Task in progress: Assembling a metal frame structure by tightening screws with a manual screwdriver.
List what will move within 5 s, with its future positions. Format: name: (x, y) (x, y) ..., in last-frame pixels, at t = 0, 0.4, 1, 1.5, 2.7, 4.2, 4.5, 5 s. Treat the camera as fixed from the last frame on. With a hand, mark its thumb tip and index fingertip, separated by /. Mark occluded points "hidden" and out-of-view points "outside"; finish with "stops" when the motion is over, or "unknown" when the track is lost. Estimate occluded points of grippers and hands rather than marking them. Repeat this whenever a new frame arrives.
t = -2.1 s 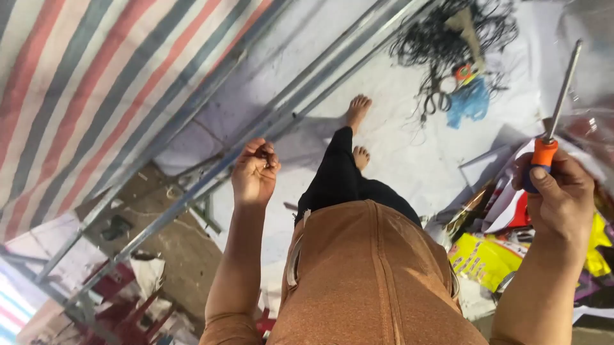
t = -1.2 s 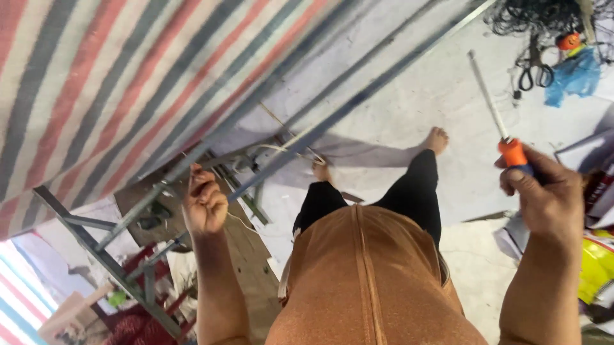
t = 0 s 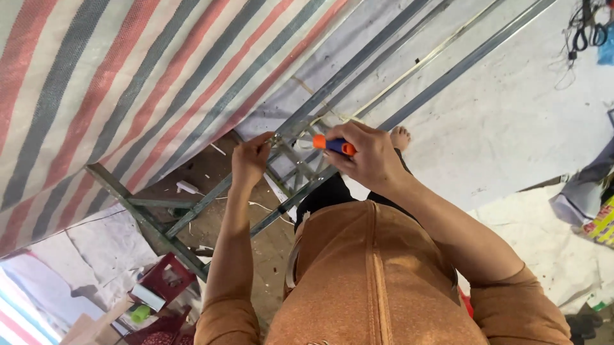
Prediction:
orange and blue screwdriver: (319, 142) (289, 142) (279, 147) (262, 139) (279, 137) (284, 138) (268, 139) (289, 138)
left hand: (267, 147)/(272, 135) (265, 145)/(272, 129) (268, 144)/(276, 130) (271, 144)/(278, 131) (276, 138)/(277, 135) (272, 139)/(277, 134) stops
right hand: (327, 153)/(326, 138) (298, 153)/(296, 138) (284, 154)/(283, 146) (259, 147)/(273, 142) (310, 146)/(299, 133) (312, 145)/(318, 149) (299, 156)/(301, 156) (318, 145)/(312, 140)

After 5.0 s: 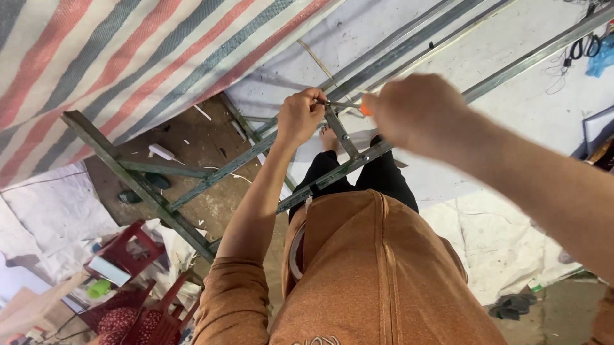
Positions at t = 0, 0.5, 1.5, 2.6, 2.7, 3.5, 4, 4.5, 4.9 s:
orange and blue screwdriver: (365, 108) (379, 105) (377, 109) (374, 109) (379, 107) (394, 112) (396, 106) (385, 100) (377, 107)
left hand: (314, 108)/(325, 106) (320, 110)/(328, 110) (324, 106)/(332, 104) stops
right hand: (406, 122)/(390, 115) (398, 111)/(409, 104) (384, 124)/(372, 89) (405, 112)/(378, 92) (402, 118)/(381, 92) (400, 120)/(399, 105) (400, 120)/(406, 92) (394, 107)/(395, 74) (410, 108)/(383, 90)

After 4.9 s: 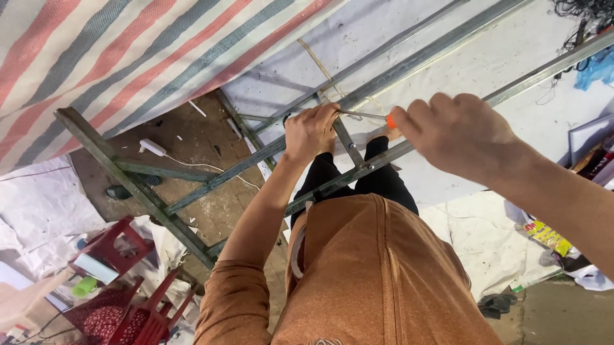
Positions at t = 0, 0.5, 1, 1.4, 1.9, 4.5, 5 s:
orange and blue screwdriver: (390, 120) (383, 121) (375, 119) (389, 118) (402, 133) hidden hidden
left hand: (332, 109)/(336, 109) (336, 111)/(333, 104) (334, 110)/(338, 106) (337, 110)/(337, 105) (330, 110)/(330, 106) (176, 256)/(180, 284) unknown
right hand: (424, 122)/(399, 103) (415, 124)/(401, 117) (411, 135)/(405, 129) (396, 131)/(397, 123) (414, 144)/(414, 147) unknown

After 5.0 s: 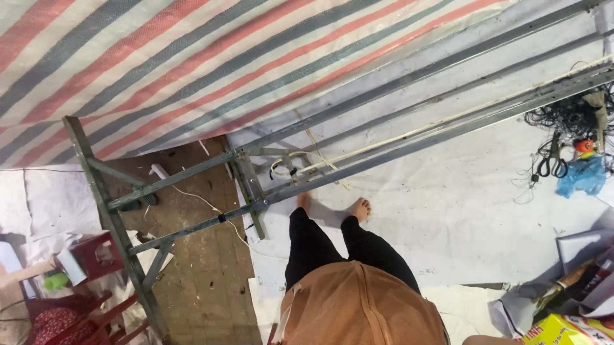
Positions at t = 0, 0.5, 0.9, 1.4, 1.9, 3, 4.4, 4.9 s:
orange and blue screwdriver: hidden hidden (359, 237) (294, 218) (290, 217) (275, 208) (265, 195) (267, 191)

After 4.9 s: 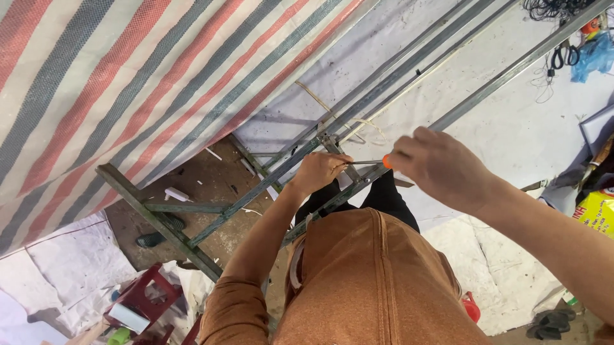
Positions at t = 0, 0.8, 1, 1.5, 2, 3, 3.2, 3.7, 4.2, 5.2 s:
orange and blue screwdriver: (387, 161) (395, 166) (370, 167) (387, 169) (395, 163) (367, 171) (386, 202) (379, 176) (385, 168) (375, 166)
left hand: (348, 164)/(349, 164) (348, 163)/(351, 161) (348, 162)/(348, 162) (352, 164)/(351, 166) (355, 163)/(348, 169) (353, 164)/(346, 171) (350, 163)/(338, 175) (350, 164)/(344, 171) (344, 166)/(344, 165) (344, 164)/(348, 160)
right hand: (401, 175)/(400, 165) (400, 173)/(403, 164) (396, 176)/(397, 175) (407, 178)/(406, 177) (410, 173)/(412, 162) (387, 199)/(382, 179) (388, 203)/(365, 191) (378, 189)/(389, 176) (384, 180)/(394, 166) (372, 178)/(383, 162)

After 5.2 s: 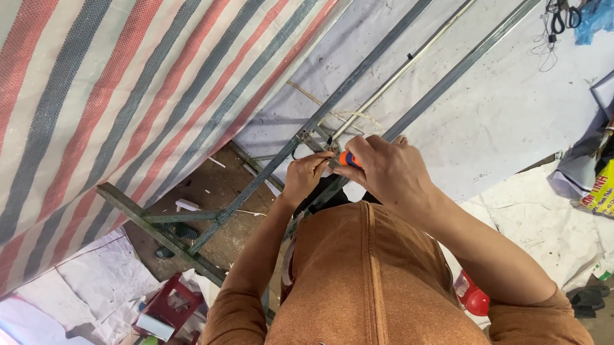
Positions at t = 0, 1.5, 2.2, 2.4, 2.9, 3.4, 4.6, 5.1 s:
orange and blue screwdriver: (344, 158) (356, 167) (351, 171) (353, 171) (358, 165) hidden (359, 142) (353, 143)
right hand: (343, 171)/(351, 154) (353, 180)/(347, 164) (352, 188)/(347, 173) (352, 188)/(346, 174) (354, 175)/(365, 169) (366, 164)/(367, 167) (373, 138)/(390, 131) (366, 155)/(352, 131)

